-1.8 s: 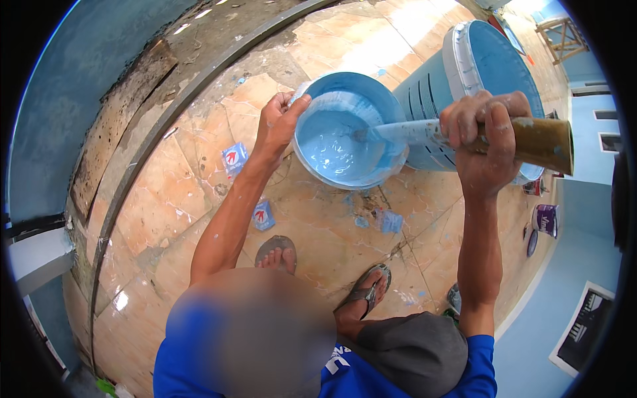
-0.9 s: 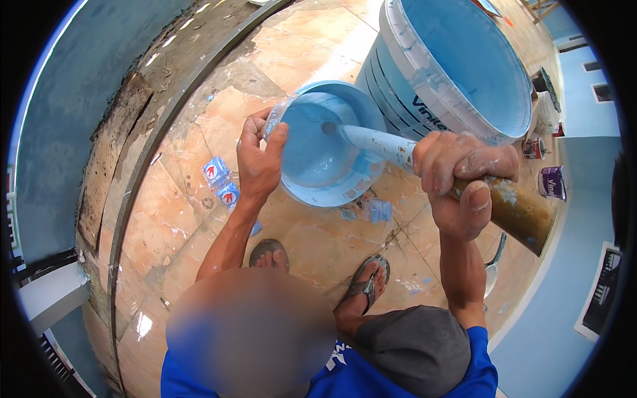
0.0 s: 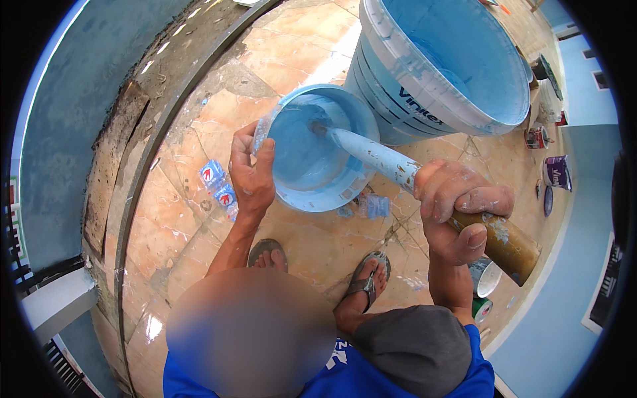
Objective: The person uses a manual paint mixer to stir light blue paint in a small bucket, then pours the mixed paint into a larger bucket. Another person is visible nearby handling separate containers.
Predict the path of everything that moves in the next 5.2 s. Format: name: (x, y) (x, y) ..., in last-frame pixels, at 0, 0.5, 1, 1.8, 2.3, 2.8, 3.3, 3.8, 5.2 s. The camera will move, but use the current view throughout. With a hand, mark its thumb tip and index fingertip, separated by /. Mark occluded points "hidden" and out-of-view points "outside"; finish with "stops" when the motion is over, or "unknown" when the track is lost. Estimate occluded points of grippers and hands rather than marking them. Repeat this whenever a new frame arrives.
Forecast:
paint-coated bamboo stirring stick: (420, 181) (403, 226) (432, 185) (413, 204) (430, 194) (418, 203) (425, 200) (422, 197) (417, 208)
left hand: (269, 140)/(262, 125) (271, 141)/(265, 128) (273, 145)/(268, 132) (269, 146)/(267, 140) (277, 147)/(273, 144) (276, 147)/(273, 145) (277, 145)/(272, 146) (277, 145)/(272, 141) (273, 148)/(271, 148)
right hand: (478, 249)/(467, 206) (463, 302)/(455, 260) (505, 233)/(489, 205) (495, 243)/(476, 221) (499, 241)/(486, 214) (498, 243)/(481, 219) (494, 251)/(482, 220) (501, 238)/(484, 211) (492, 260)/(478, 226)

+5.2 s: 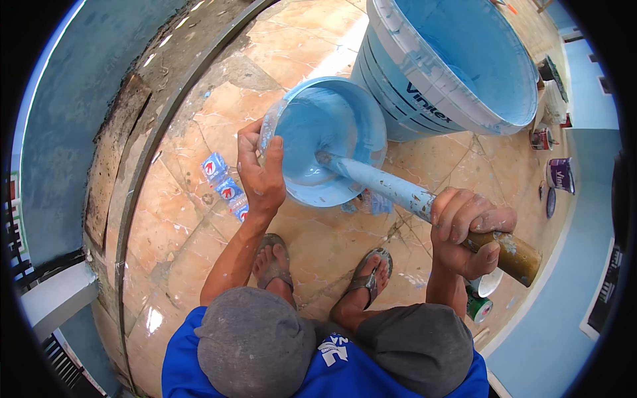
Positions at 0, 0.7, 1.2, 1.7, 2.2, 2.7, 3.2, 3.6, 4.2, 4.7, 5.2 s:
small light blue paint bucket: (324, 142) (325, 137) (321, 136) stops
paint-coated bamboo stirring stick: (423, 203) (440, 174) (429, 187) (431, 189) (435, 174) (416, 200) (435, 168) (426, 196) (443, 181) (427, 183) (422, 195)
left hand: (276, 138)/(274, 138) (276, 133)/(273, 134) (269, 132)/(269, 130) (271, 134)/(270, 129) (271, 134)/(269, 127) (268, 133)/(266, 125) (269, 132)/(268, 129) (267, 132)/(266, 130) (271, 131)/(269, 131) (265, 131)/(263, 128) (267, 131)/(264, 124)
right hand: (497, 259)/(484, 223) (517, 225)/(499, 196) (513, 223)/(494, 201) (509, 236)/(490, 207) (514, 217)/(496, 191) (499, 258)/(481, 223) (511, 223)/(494, 190) (511, 241)/(493, 215) (529, 239)/(512, 214) (509, 232)/(491, 200) (501, 255)/(485, 215)

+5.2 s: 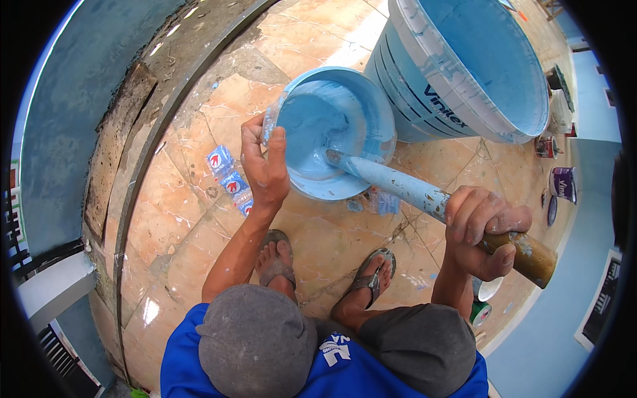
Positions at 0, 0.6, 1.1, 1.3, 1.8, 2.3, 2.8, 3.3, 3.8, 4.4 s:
small light blue paint bucket: (330, 133) (333, 134) (331, 134) (334, 135) (334, 135) (337, 137) (329, 132) (311, 121) (302, 117) (303, 117)
paint-coated bamboo stirring stick: (438, 203) (445, 187) (439, 193) (453, 182) (432, 209) (448, 185) (442, 201) (444, 179) (419, 154) (351, 126)
left hand: (279, 129)/(274, 121) (282, 130)/(279, 127) (280, 130)/(276, 122) (283, 131)/(280, 132) (283, 133)/(280, 128) (287, 134)/(283, 132) (271, 126)/(271, 119) (246, 114)/(252, 112) (237, 113)/(245, 118) (243, 112)/(249, 111)
right hand: (511, 266)/(498, 226) (515, 257)/(502, 217) (517, 243)/(501, 214) (523, 249)/(509, 209) (507, 275)/(492, 239) (513, 265)/(503, 218) (533, 280)/(517, 239) (552, 290)/(541, 245) (544, 265)/(522, 209) (460, 203)/(427, 152)

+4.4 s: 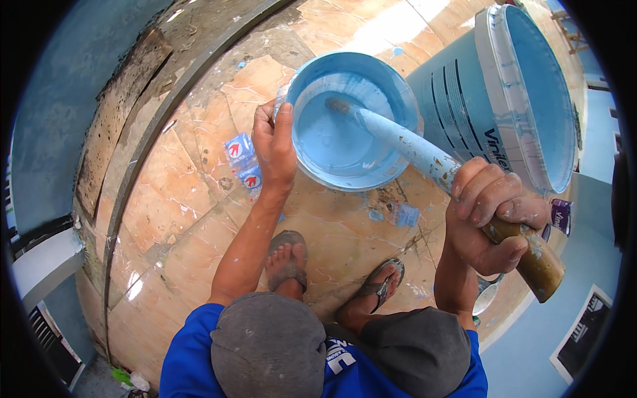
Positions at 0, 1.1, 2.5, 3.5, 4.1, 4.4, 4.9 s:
paint-coated bamboo stirring stick: (445, 171) (457, 178) (474, 197) (462, 186) (479, 184) (466, 167) (461, 172)
right hand: (525, 267)/(510, 219) (516, 251)/(506, 208) (548, 235)/(530, 202) (539, 232)/(521, 193) (556, 212)/(539, 185) (534, 216)/(517, 180) (530, 226)/(513, 189)

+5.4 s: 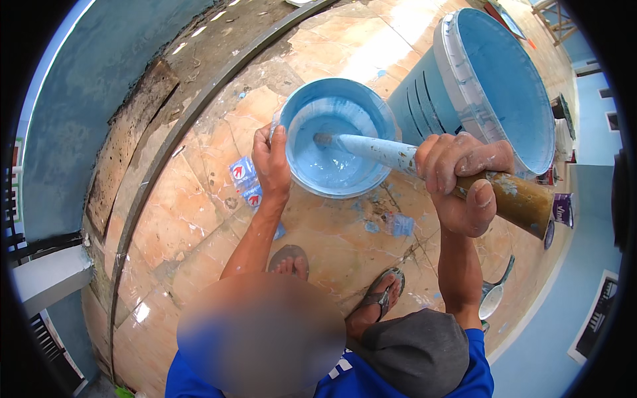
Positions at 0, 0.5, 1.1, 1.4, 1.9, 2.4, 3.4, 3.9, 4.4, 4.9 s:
small light blue paint bucket: (335, 138) (335, 137) (335, 138) (333, 138) (333, 138) (334, 137) (341, 144) (351, 152) (355, 157) (355, 156)
paint-coated bamboo stirring stick: (418, 161) (420, 161) (436, 163) (433, 163) (430, 160) (446, 191) (462, 229) (482, 217) (462, 204) (459, 233)
left hand: (276, 128)/(281, 125) (274, 129)/(279, 126) (275, 128)/(279, 126) (274, 129)/(279, 127) (275, 129)/(280, 127) (276, 128)/(279, 124) (288, 137)/(289, 132) (293, 141)/(292, 132) (303, 148)/(301, 137) (310, 149)/(307, 137)
right hand: (487, 192)/(471, 165) (485, 194)/(470, 165) (505, 190)/(486, 170) (498, 192)/(482, 170) (494, 194)/(476, 167) (483, 220)/(473, 182) (426, 233)/(448, 225) (453, 213)/(467, 210) (475, 227)/(490, 210) (479, 276)/(478, 242)

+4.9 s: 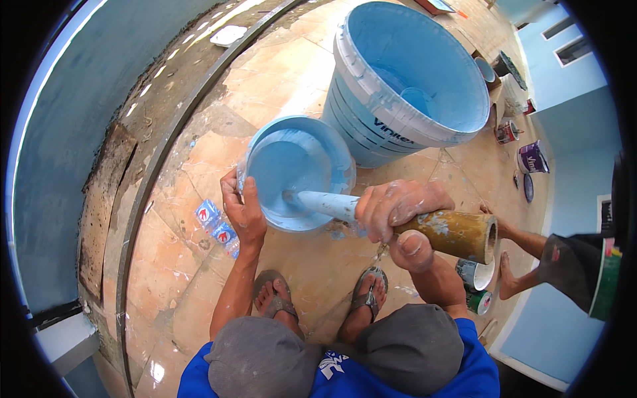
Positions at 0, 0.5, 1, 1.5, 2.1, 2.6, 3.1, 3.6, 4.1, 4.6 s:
small light blue paint bucket: (298, 173) (294, 173) (287, 168) (279, 168) (269, 167) (269, 159) (277, 167) (296, 174) stops
paint-coated bamboo stirring stick: (376, 213) (397, 205) (380, 219) (379, 230) (384, 223) (391, 205) (378, 227) (402, 226) (382, 195) (382, 210)
left hand: (255, 178)/(252, 168) (242, 179)/(242, 171) (237, 177)/(237, 170) (225, 179)/(228, 177) (220, 185)/(219, 180) (225, 183)/(227, 178) (226, 183)/(228, 178) (242, 181)/(242, 174) (250, 183)/(247, 175) (249, 186)/(244, 175)
right hand: (410, 249)/(404, 216) (362, 225)/(382, 210) (338, 239)/(361, 224) (335, 260)/(362, 241) (351, 250)/(371, 231) (354, 217)/(373, 206) (340, 253)/(360, 234) (364, 252)/(392, 238) (405, 243)/(401, 210) (430, 264)/(415, 223)

